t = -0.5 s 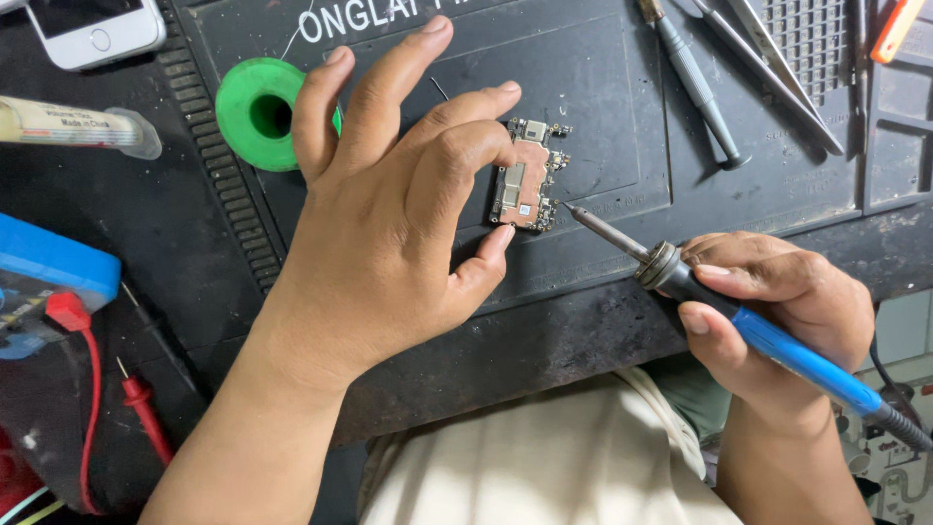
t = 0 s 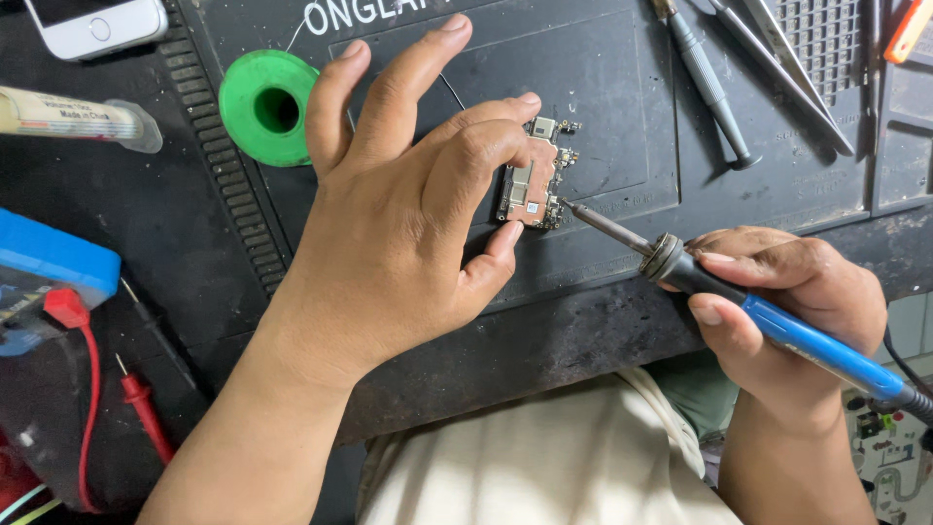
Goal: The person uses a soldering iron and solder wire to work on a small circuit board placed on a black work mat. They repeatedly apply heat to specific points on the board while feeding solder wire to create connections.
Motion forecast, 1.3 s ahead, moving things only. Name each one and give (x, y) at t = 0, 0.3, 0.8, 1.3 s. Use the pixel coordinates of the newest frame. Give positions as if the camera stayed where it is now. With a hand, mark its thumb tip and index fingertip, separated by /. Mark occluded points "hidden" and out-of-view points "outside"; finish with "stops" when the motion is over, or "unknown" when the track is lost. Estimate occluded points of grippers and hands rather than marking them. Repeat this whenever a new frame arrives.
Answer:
left hand: (496, 205)/(520, 165) (507, 204)/(510, 160) (509, 211)/(502, 131) (507, 223)/(493, 141)
right hand: (703, 295)/(720, 269) (707, 294)/(725, 268) (689, 294)/(707, 266) (685, 301)/(711, 264)

